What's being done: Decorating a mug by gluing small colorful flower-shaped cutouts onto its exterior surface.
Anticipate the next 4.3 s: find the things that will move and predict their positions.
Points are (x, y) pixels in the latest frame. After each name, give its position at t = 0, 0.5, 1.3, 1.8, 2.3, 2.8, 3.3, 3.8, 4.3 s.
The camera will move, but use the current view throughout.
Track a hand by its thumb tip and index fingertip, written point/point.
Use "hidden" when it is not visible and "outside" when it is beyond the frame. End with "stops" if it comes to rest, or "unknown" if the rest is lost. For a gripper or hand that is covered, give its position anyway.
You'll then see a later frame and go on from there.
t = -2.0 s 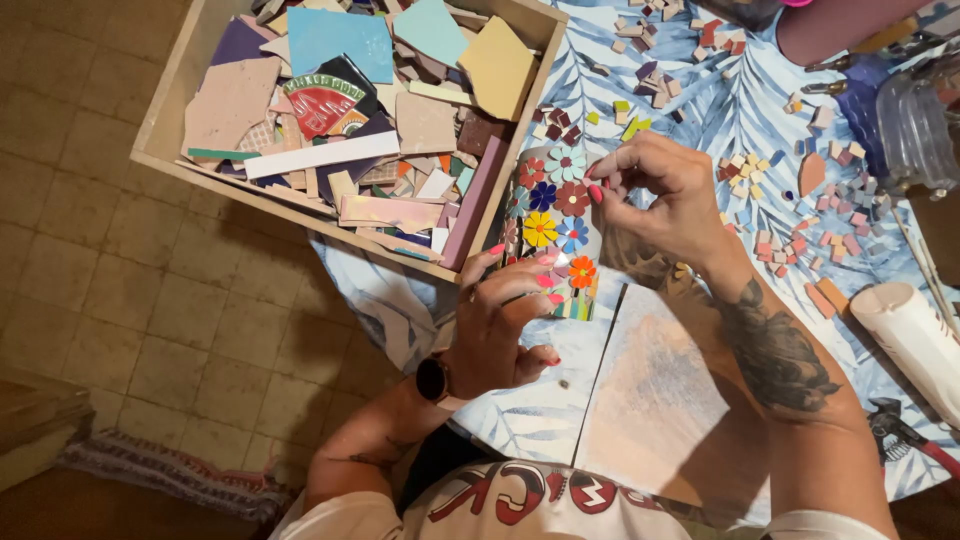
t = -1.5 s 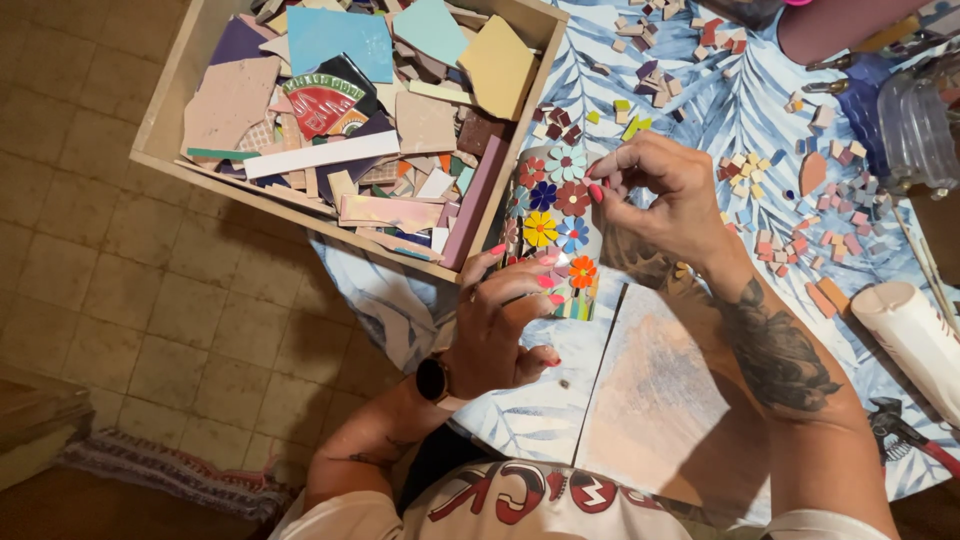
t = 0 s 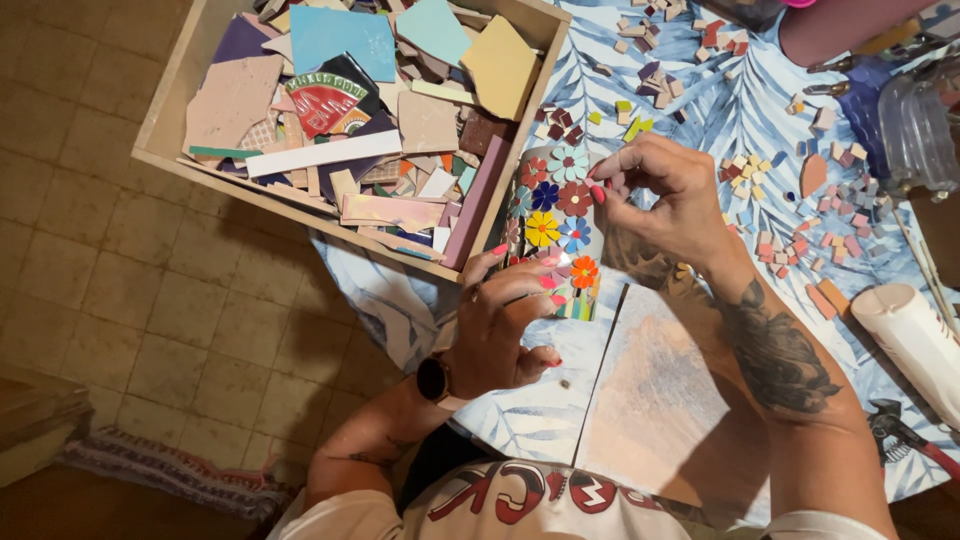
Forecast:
left hand: (560, 369)/(555, 304) (560, 370)/(555, 305) (559, 368)/(556, 307) (561, 370)/(556, 305) (559, 367)/(556, 305) (559, 370)/(555, 307) (560, 373)/(557, 305) (626, 408)/(609, 341) (724, 326)/(719, 315)
right hand: (594, 187)/(602, 173) (595, 186)/(601, 171) (597, 187)/(602, 173) (594, 186)/(601, 171) (594, 189)/(603, 173) (599, 189)/(602, 175) (608, 188)/(614, 176) (832, 434)/(835, 433) outside

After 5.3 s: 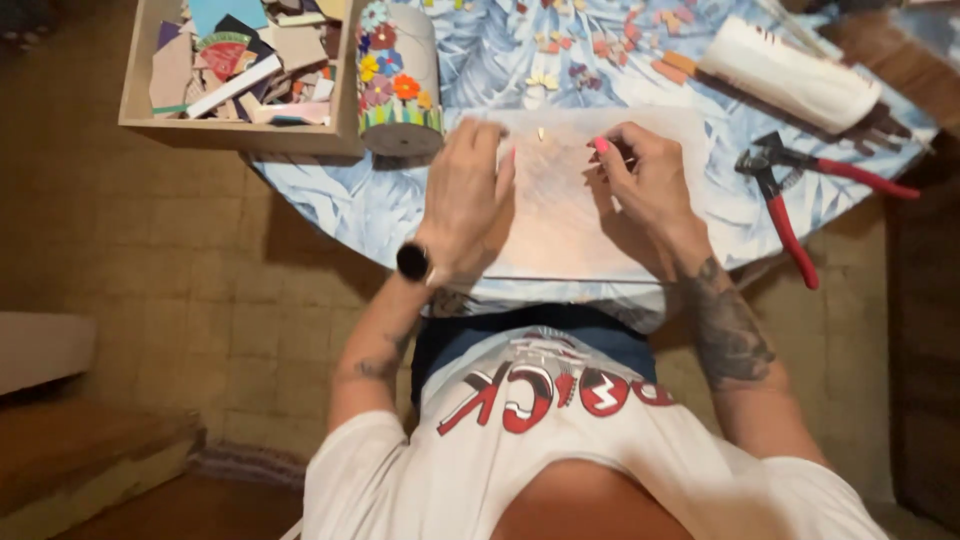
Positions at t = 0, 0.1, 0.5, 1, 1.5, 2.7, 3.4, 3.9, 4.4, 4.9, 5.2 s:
small cream petal-shaped tile piece: (542, 133) (542, 133) (526, 148) (507, 167) (505, 192) hidden hidden hidden (579, 246) (577, 250) (571, 251)
left hand: (512, 158)/(503, 138) (503, 194)/(495, 170) (480, 241)/(471, 216) (480, 205)/(466, 166) (496, 210)/(497, 181) (553, 329)/(563, 272) (551, 331)/(564, 272) (574, 298)/(575, 255) (571, 264)/(573, 239) (561, 259)/(567, 242) (558, 258)/(559, 239)
right hand: (597, 142)/(599, 148) (588, 134)/(593, 135) (527, 130)/(553, 134) (505, 156)/(513, 185) (510, 173)/(512, 200) (513, 170)/(528, 170) (486, 150)/(511, 152) (701, 245)/(718, 256) (581, 232)/(586, 269) (587, 240)/(589, 275) (582, 245)/(580, 273)

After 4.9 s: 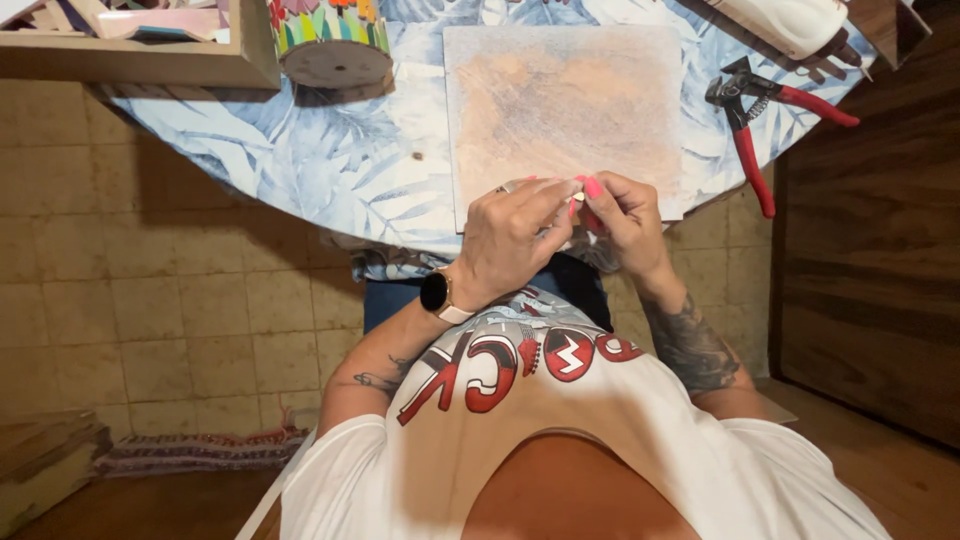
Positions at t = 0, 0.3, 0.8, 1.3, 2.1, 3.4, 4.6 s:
small cream petal-shaped tile piece: (579, 195) (573, 197) (577, 204) hidden hidden (602, 210) (589, 214)
left hand: (569, 208)/(577, 188) (566, 208)/(568, 186) (572, 217)/(571, 197) (569, 241)/(560, 198) (556, 268)/(555, 198) (583, 215)/(591, 188) (580, 225)/(571, 213)
right hand: (589, 183)/(588, 222) (582, 189)/(578, 220) (591, 191)/(572, 223) (618, 185)/(641, 194) (615, 193)/(629, 198) (610, 202)/(620, 226) (595, 208)/(609, 232)

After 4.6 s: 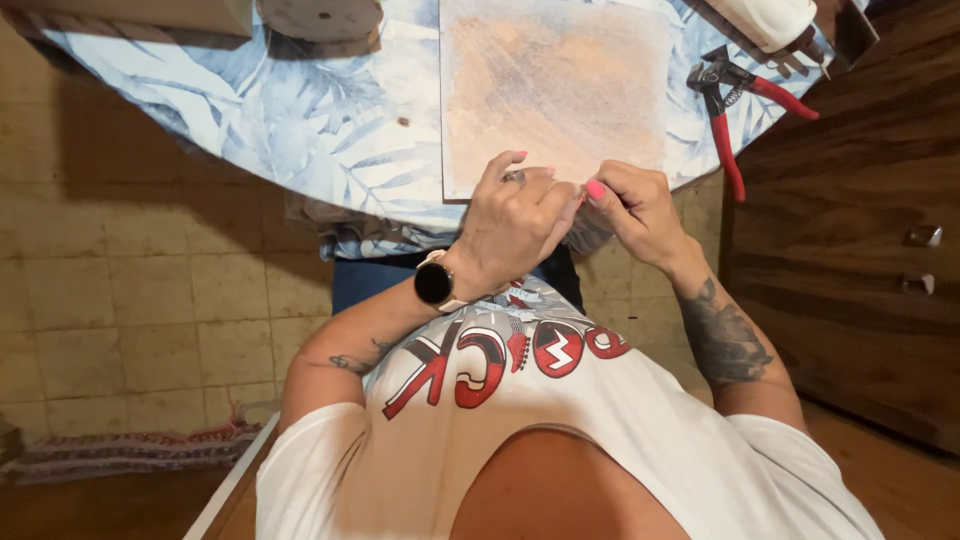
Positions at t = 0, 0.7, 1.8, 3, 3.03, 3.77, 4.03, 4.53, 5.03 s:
small cream petal-shaped tile piece: (583, 191) hidden (574, 178) (550, 176) (551, 177) (565, 176) (569, 176) (578, 176) (562, 181)
left hand: (575, 201)/(567, 189) (539, 259)/(547, 193) (569, 212)/(561, 160) (548, 190)/(549, 166) (548, 190)/(549, 166) (511, 251)/(519, 196) (507, 256)/(519, 197) (566, 205)/(564, 163) (556, 195)/(560, 172)
right hand: (591, 184)/(602, 210) (473, 65)/(492, 66) (588, 172)/(589, 197) (557, 168)/(548, 207) (560, 168)/(550, 207) (541, 150)/(563, 159) unknown

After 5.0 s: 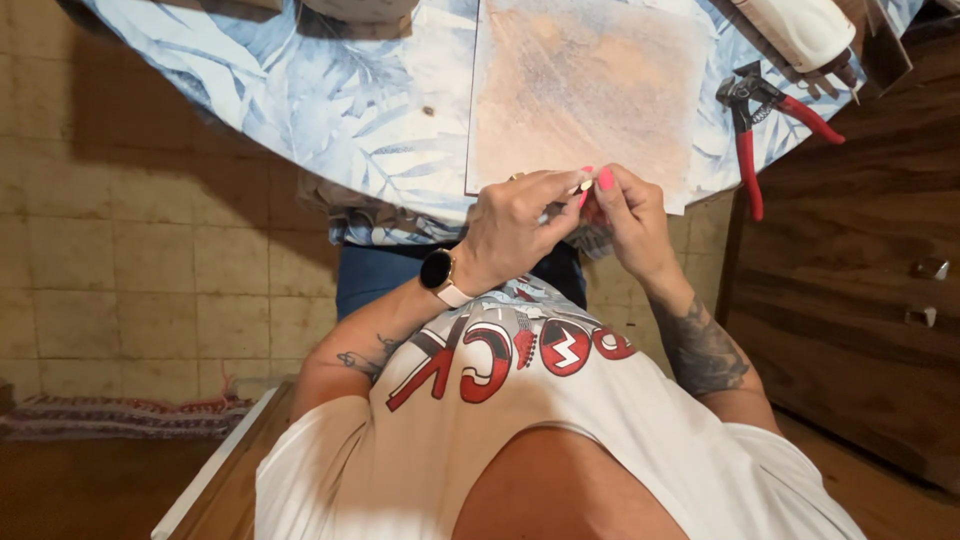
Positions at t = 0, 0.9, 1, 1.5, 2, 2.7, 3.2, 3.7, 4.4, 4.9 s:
left hand: (580, 198)/(586, 175) (539, 259)/(552, 190) (537, 260)/(550, 191) (573, 200)/(574, 155) (564, 190)/(569, 175) (530, 244)/(533, 190) (518, 253)/(530, 185) (522, 252)/(531, 180) (582, 183)/(591, 158) (592, 188)/(587, 160)
right hand: (600, 174)/(590, 216) (532, 81)/(546, 82) (549, 116)/(568, 113) (589, 162)/(579, 195) (589, 172)/(576, 213) (539, 135)/(551, 138) (574, 159)/(587, 169) (622, 160)/(620, 163) (603, 165)/(598, 188) (605, 176)/(610, 185)

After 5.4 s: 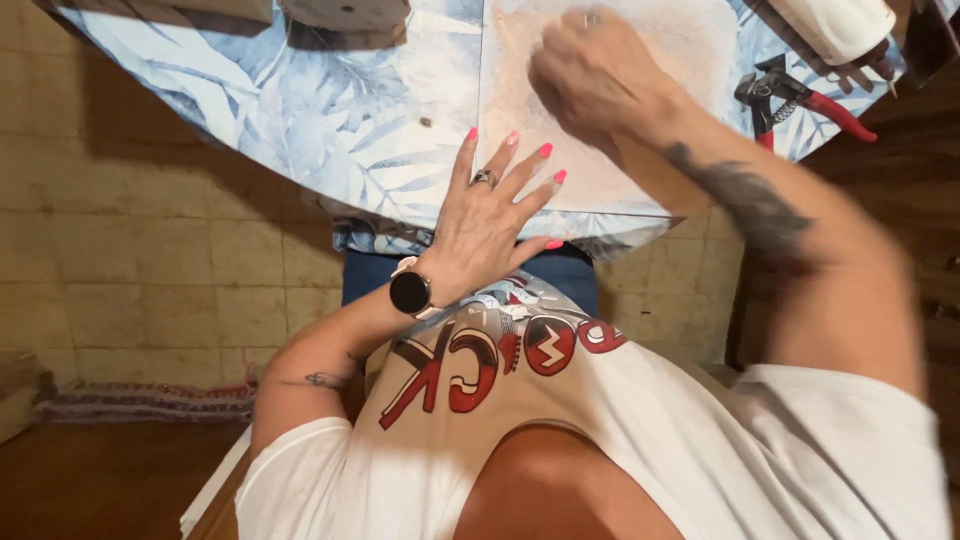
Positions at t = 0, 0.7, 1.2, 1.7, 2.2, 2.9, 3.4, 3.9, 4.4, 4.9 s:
small cream petal-shaped tile piece: hidden (612, 125) (619, 106) (622, 116) (619, 122) (616, 129) (602, 131) (598, 138) (610, 183) hidden
left hand: (555, 243)/(560, 178) (603, 147)/(614, 107) (603, 121)/(617, 96) (612, 126)/(624, 105) (562, 197)/(570, 154) (588, 158)/(602, 117) (582, 145)/(595, 121) (581, 148)/(594, 120) (606, 174)/(601, 171) (590, 195)/(585, 191)
right hand: (539, 70)/(563, 77) (619, 119)/(604, 142) (637, 91)/(619, 132) (632, 107)/(614, 145) (566, 44)/(583, 55) (628, 132)/(624, 153) (620, 127)/(598, 152) (607, 135)/(597, 161) (621, 162)/(624, 167) (666, 115)/(682, 82)

